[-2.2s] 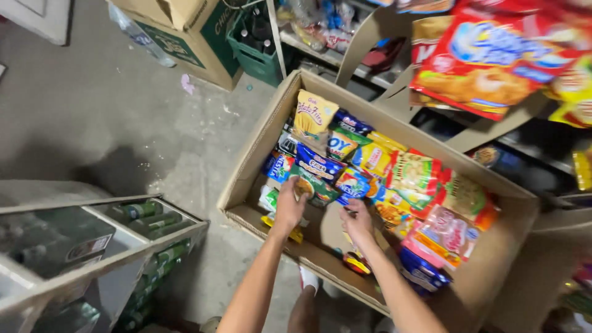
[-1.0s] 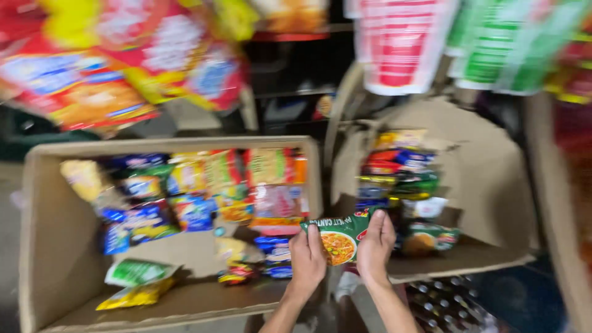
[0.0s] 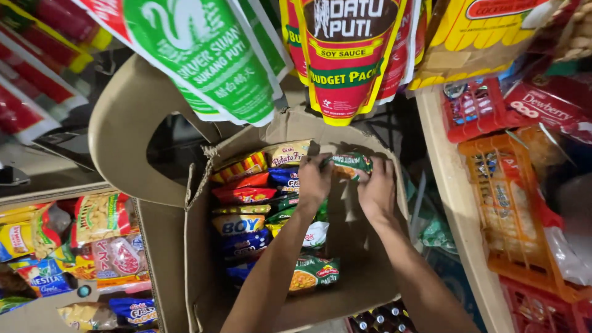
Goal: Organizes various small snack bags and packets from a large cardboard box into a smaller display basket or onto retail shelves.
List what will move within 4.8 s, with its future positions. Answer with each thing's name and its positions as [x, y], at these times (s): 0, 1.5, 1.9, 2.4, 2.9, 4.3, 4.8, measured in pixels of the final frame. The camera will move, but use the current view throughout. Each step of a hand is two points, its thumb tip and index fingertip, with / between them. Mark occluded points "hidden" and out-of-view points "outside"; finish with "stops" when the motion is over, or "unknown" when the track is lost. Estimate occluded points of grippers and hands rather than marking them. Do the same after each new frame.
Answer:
green Pancit Canton noodle packet: [350, 166] hidden hidden hidden [348, 150] stops
blue Oishi Fish Crackers bag: outside outside [15, 293] [5, 324] [71, 324] [356, 168] [353, 157]
left hand: [331, 163]/[328, 154] outside/[44, 324] [41, 306]/[14, 299] [3, 322]/[6, 314] [72, 313]/[82, 298] [336, 183]/[325, 168] [206, 238]/[213, 219]
right hand: [360, 171]/[370, 158] [98, 300]/[97, 288] [67, 283]/[86, 263] [62, 285]/[69, 278] [133, 281]/[142, 283] [365, 206]/[371, 177] [232, 226]/[237, 212]

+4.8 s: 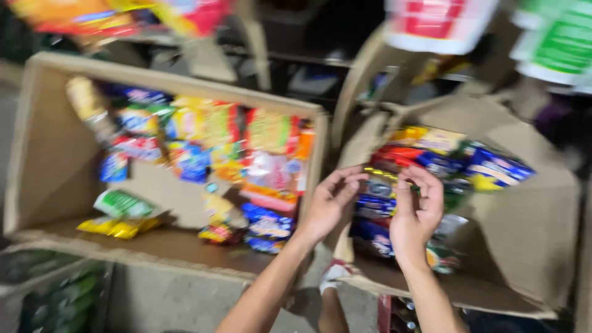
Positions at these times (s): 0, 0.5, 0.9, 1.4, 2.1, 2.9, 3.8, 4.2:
yellow Oishi Pillows packet: [118, 226] [118, 226] [146, 205] [160, 186] [367, 235] [480, 187] [487, 206] [487, 206]
left hand: [354, 184]/[359, 170] [144, 199]/[148, 185] [132, 187]/[137, 178] [136, 175]/[149, 173] [348, 202]/[352, 198] [466, 182]/[454, 174] [446, 191]/[451, 171] [260, 193]/[262, 168]
right hand: [400, 183]/[410, 171] [164, 222]/[161, 211] [166, 205]/[166, 200] [190, 157]/[191, 157] [427, 224]/[399, 216] [495, 200]/[516, 195] [475, 195]/[470, 182] [286, 189]/[276, 174]

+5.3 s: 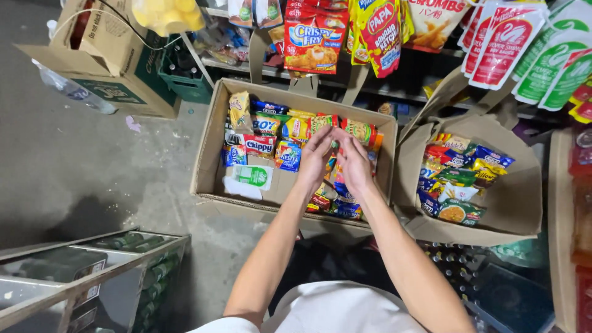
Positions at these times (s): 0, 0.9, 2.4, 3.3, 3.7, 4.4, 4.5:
cream Oishi Potato Fries bag: [327, 190] [327, 190] [449, 188] [479, 181] [484, 177] [500, 171] [500, 171]
left hand: [328, 141]/[329, 127] [312, 161]/[312, 152] [439, 173]/[437, 172] [468, 175]/[467, 167] [471, 175]/[473, 162] [366, 162]/[364, 158] [337, 166]/[335, 162]
right hand: [348, 139]/[335, 130] [322, 162]/[315, 156] [474, 188]/[464, 194] [486, 188]/[485, 187] [483, 188]/[489, 177] [402, 169]/[401, 162] [371, 174]/[369, 168]

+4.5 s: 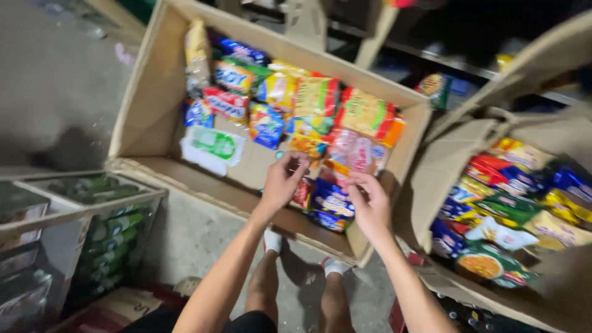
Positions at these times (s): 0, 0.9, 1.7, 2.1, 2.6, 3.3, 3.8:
red Chippy snack bag: [226, 103] [232, 97] [331, 154] [506, 224] [586, 256] [553, 245] [578, 256]
left hand: [307, 163]/[306, 157] [236, 105]/[221, 87] [312, 124]/[318, 135] [493, 188]/[484, 195] [541, 231]/[535, 222] [511, 238]/[527, 219] [511, 198]/[512, 188]
right hand: [352, 186]/[353, 176] [257, 112]/[268, 102] [375, 134]/[360, 137] [558, 209]/[528, 207] outside [571, 241]/[575, 235] [550, 206]/[554, 198]

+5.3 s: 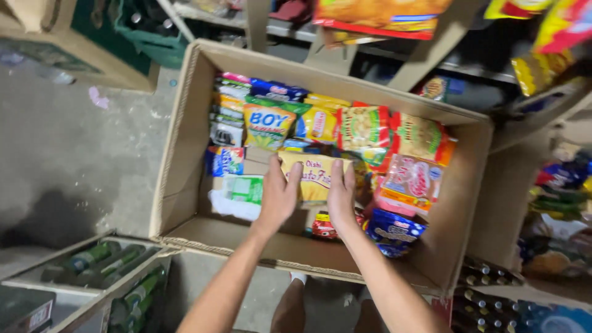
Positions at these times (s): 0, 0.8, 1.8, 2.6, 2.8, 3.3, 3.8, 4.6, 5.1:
cream Oishi Potato Fries bag: [313, 178] outside [559, 252] [590, 260] stops
blue Nestea sachets: [298, 146] [298, 146] [298, 146] [298, 146] [298, 146] [298, 146] [311, 174] [310, 195] [480, 231]
left hand: [299, 164]/[289, 156] outside/[583, 238] [553, 251]/[552, 234] [586, 233]/[582, 221] [481, 209]/[479, 200] [305, 184]/[299, 176] [307, 192]/[295, 169] [306, 190]/[296, 192] [460, 220]/[451, 217]
right hand: [337, 162]/[332, 157] outside [579, 249]/[571, 243] outside [530, 214]/[516, 204] [337, 183]/[331, 179] [316, 188]/[331, 173] [315, 197]/[317, 190] [491, 230]/[474, 223]

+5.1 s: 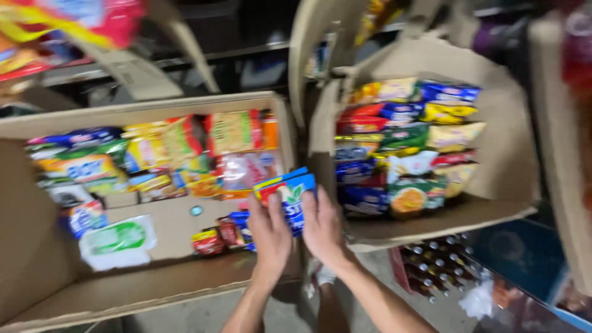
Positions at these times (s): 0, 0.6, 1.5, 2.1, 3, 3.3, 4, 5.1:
blue Nestea sachets: [288, 199] [482, 191] hidden hidden hidden hidden hidden hidden
Boy Bawang snack bag: [85, 170] [85, 170] [85, 170] [85, 170] [101, 205] [216, 195] [468, 110] [446, 96]
left hand: [274, 195]/[273, 195] [455, 193]/[454, 185] [331, 181]/[335, 173] [139, 211]/[137, 203] [102, 209]/[86, 198] [196, 192]/[202, 182] [441, 95]/[422, 97] [365, 136]/[360, 113]
right hand: [306, 192]/[304, 190] [477, 188]/[473, 178] [369, 164]/[365, 159] [184, 194]/[184, 194] [138, 190]/[144, 185] [247, 184]/[258, 167] [456, 127]/[473, 119] [370, 136]/[372, 120]

